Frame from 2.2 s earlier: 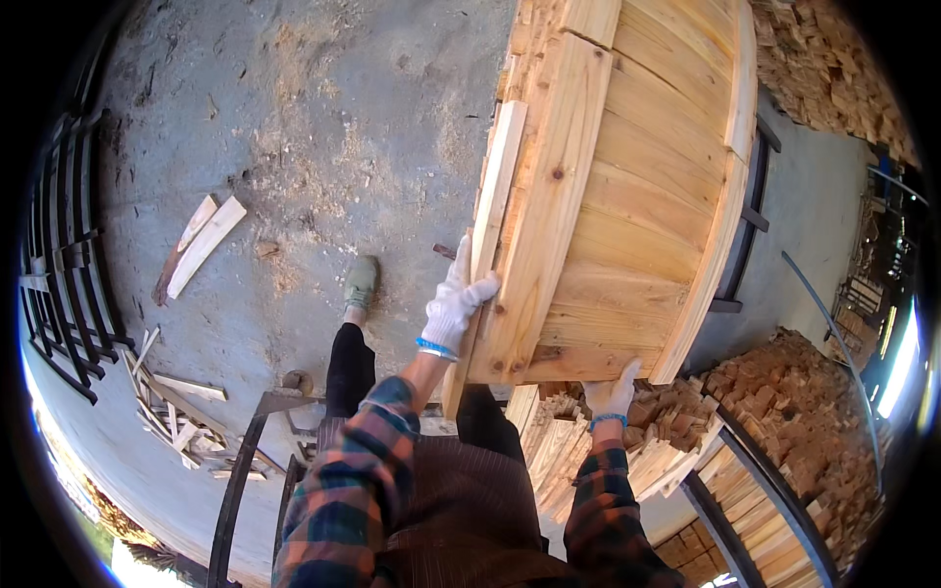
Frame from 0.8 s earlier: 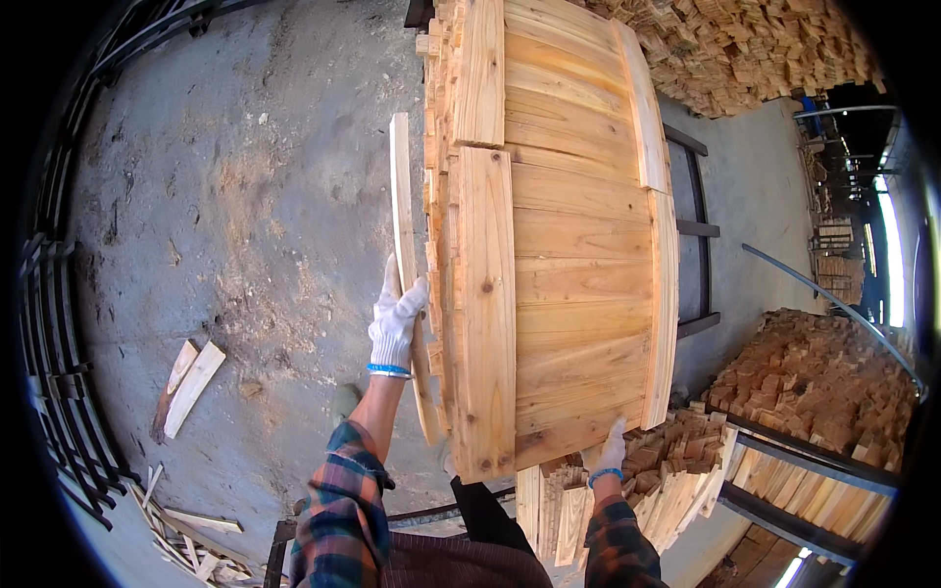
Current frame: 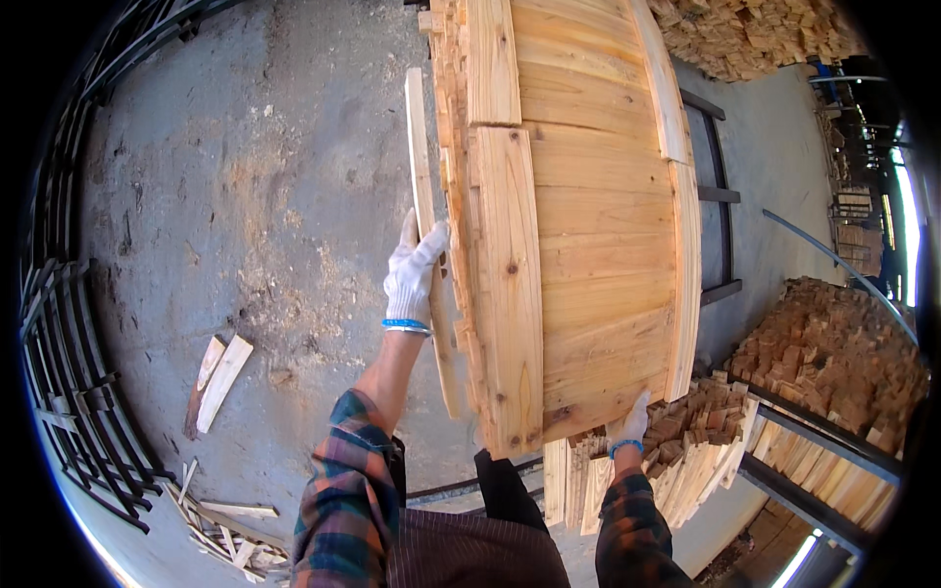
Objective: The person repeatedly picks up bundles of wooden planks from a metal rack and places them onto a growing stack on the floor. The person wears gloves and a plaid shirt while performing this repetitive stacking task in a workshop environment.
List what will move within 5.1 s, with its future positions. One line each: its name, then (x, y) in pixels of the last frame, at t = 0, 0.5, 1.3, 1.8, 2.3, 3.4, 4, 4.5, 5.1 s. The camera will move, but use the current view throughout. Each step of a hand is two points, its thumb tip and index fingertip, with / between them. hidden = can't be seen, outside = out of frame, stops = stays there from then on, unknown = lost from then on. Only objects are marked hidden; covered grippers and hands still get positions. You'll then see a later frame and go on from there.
pale wooden plank: (428, 243) (473, 372) (408, 396) (659, 362) (715, 305) (672, 301) (720, 324) (379, 435) (468, 367)
left hand: (441, 229)/(426, 220) (489, 391)/(448, 366) (420, 416)/(423, 390) (462, 263)/(393, 245) (486, 200)/(401, 176) (447, 292)/(405, 283) (479, 297)/(409, 287) (402, 447)/(395, 416) (488, 376)/(452, 356)
right hand: (649, 392)/(631, 380) (658, 385)/(637, 378) (555, 456)/(563, 418) (649, 440)/(647, 389) (711, 334)/(711, 310) (672, 342)/(668, 317) (720, 399)/(707, 364) (449, 518)/(447, 458) (594, 369)/(601, 363)

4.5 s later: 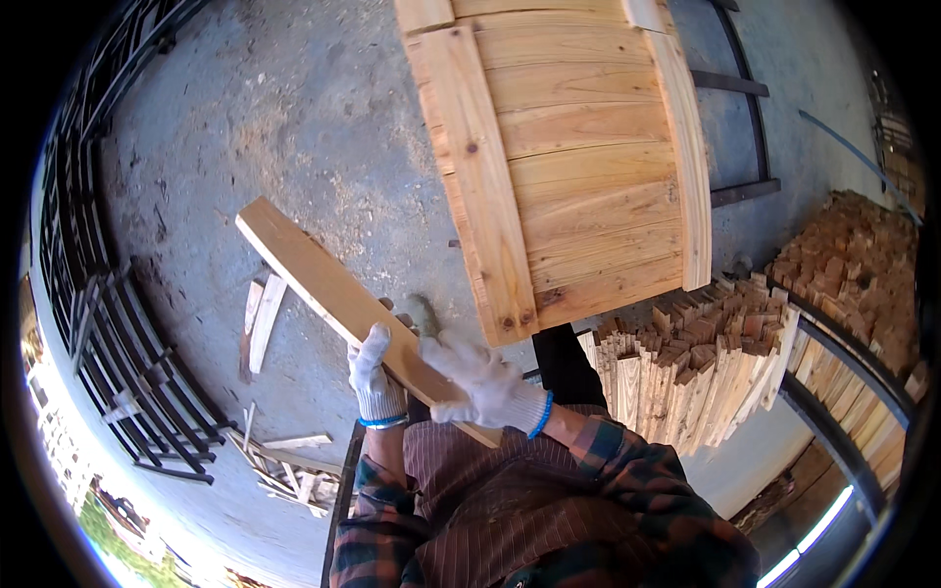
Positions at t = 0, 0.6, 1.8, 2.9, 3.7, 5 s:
pale wooden plank: (360, 320) (447, 266) (769, 233) (709, 224) (701, 249) (753, 245)
left hand: (375, 328)/(379, 304) (489, 267)/(458, 254) (412, 285)/(381, 268) (419, 312)/(380, 273) (400, 319)/(352, 283) (458, 260)/(432, 268)
right hand: (435, 403)/(427, 341) (592, 252)/(602, 246) (737, 235)/(724, 228) (681, 241)/(669, 225) (677, 275)/(670, 253) (748, 267)/(735, 254)

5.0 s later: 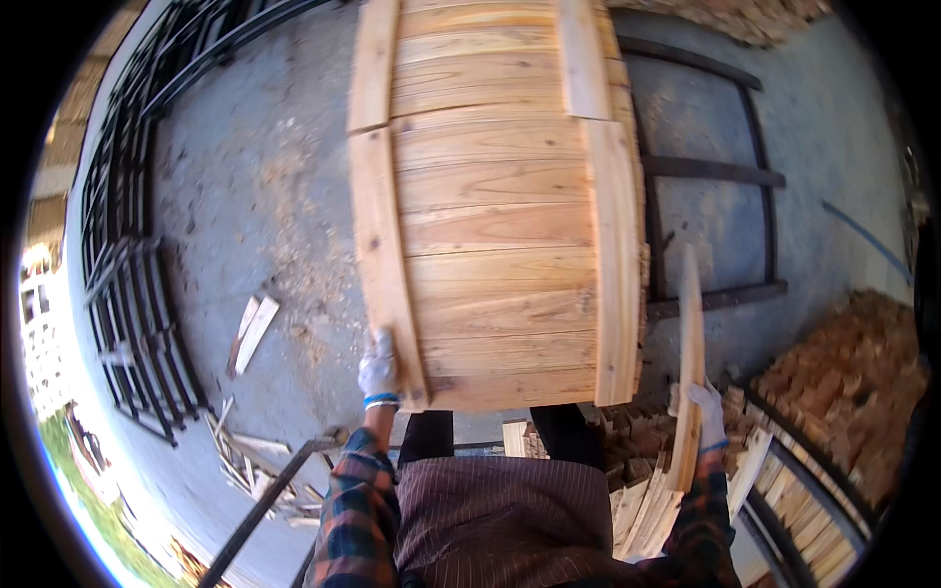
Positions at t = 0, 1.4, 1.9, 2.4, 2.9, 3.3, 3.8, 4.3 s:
pale wooden plank: (691, 367) (491, 332) (490, 329) (479, 357) (502, 393) (492, 371) (514, 394) (514, 394)
left hand: (383, 332)/(372, 332) (477, 421)/(439, 409) (518, 332)/(516, 334) (513, 371)/(502, 366) (510, 401)/(497, 401) (502, 384)/(485, 385) (670, 441)/(662, 439) (731, 474)/(740, 468)
right hand: (689, 390)/(684, 373) (551, 361)/(510, 316) (554, 366)/(521, 312) (577, 277)/(533, 257) (572, 267)/(518, 254) (562, 243)/(502, 235) (628, 454)/(596, 464) (666, 466)/(648, 467)

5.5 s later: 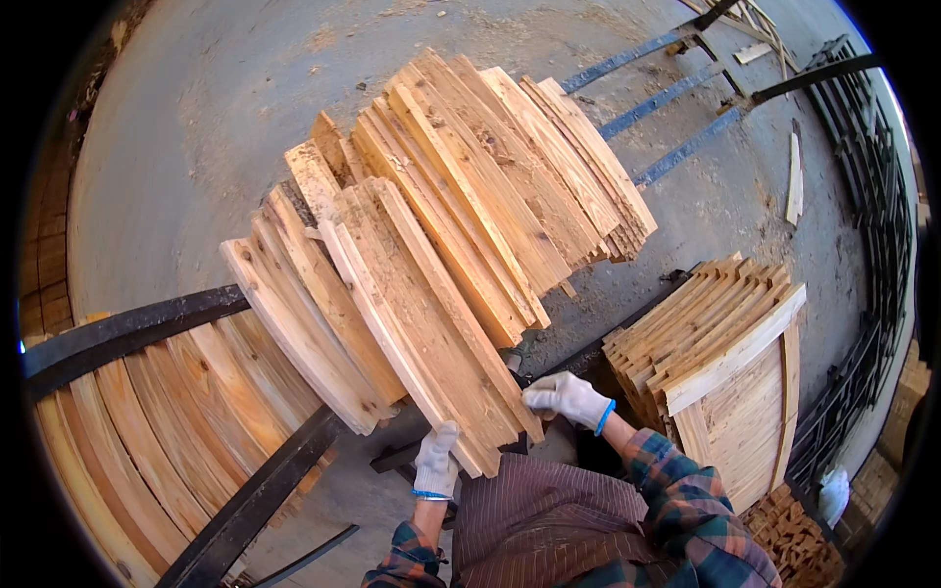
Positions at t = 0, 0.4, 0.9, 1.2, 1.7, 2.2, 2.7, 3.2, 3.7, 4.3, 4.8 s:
pale wooden plank: (740, 353) (740, 353) (740, 353) (740, 353) (740, 353) (740, 353) (740, 353) (740, 353) (728, 323) (721, 323) (715, 296)
bundle of wooden planks: (426, 323) (533, 380) (698, 398) (835, 404) (827, 415) (755, 441) (747, 433) (757, 440) (761, 439) (739, 412) (756, 430)
left hand: (440, 422)/(450, 414) (438, 436)/(436, 417) (586, 403)/(558, 361) (775, 431)/(773, 403) (795, 444)/(800, 418) (746, 434)/(746, 410) (735, 400)/(747, 367) (728, 435)/(754, 417) (715, 349)/(713, 317) (702, 348)/(699, 331) (715, 302)/(702, 281)
right hand: (525, 399)/(527, 397) (512, 421)/(489, 416) (672, 481)/(697, 339) (787, 505)/(846, 429) (799, 478)/(792, 431) (756, 449)/(741, 431) (745, 454)/(736, 452) (752, 460)/(744, 454) (752, 466)/(746, 458) (749, 447)/(742, 443) (740, 457)/(761, 460)

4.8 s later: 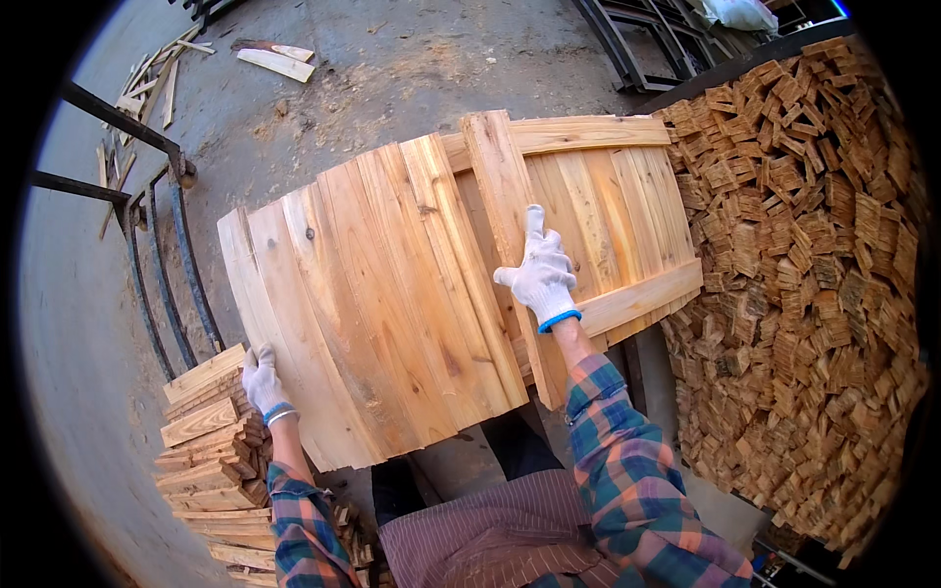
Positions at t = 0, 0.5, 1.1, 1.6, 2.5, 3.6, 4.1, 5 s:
pale wooden plank: (262, 335) (265, 335) (283, 336) (277, 337) (276, 345) stops
bundle of wooden planks: hidden hidden (216, 526) (216, 526) (226, 541) (315, 549) (586, 265) (580, 231)
left hand: (262, 344)/(255, 344) (265, 346)/(264, 344) (294, 320)/(293, 331) (286, 329)/(281, 339) (254, 520)/(267, 535) (332, 576)/(341, 546) (557, 306)/(548, 312) unknown
right hand: (499, 278)/(540, 211) (538, 248)/(555, 210) (601, 207)/(598, 195) (592, 209)/(592, 199) (291, 527)/(270, 497) (328, 561)/(315, 535) (611, 298)/(584, 276) (602, 238)/(614, 214)

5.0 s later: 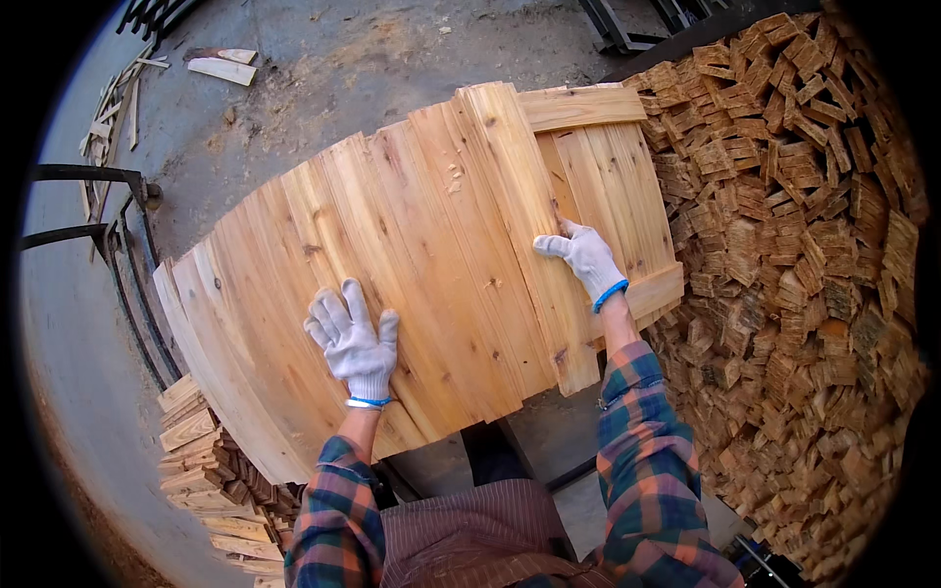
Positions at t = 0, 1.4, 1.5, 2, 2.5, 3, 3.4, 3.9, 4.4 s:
bundle of wooden planks: (493, 250) (442, 341) (442, 341) (442, 341) (442, 341) (442, 341) hidden hidden hidden
wooden plank: hidden (415, 449) (409, 438) (372, 473) (318, 458) (219, 243) (205, 244) (195, 288) (195, 288)
wooden plank: hidden (412, 471) (403, 461) (325, 510) (313, 478) (203, 559) stops
right hand: (534, 248)/(558, 211) (438, 436)/(441, 425) (428, 424)/(428, 414) (389, 502)/(405, 445) (356, 448)/(306, 431) (260, 249)/(215, 217) (264, 241)/(216, 211) (208, 466)/(181, 435) (218, 480)/(205, 456)

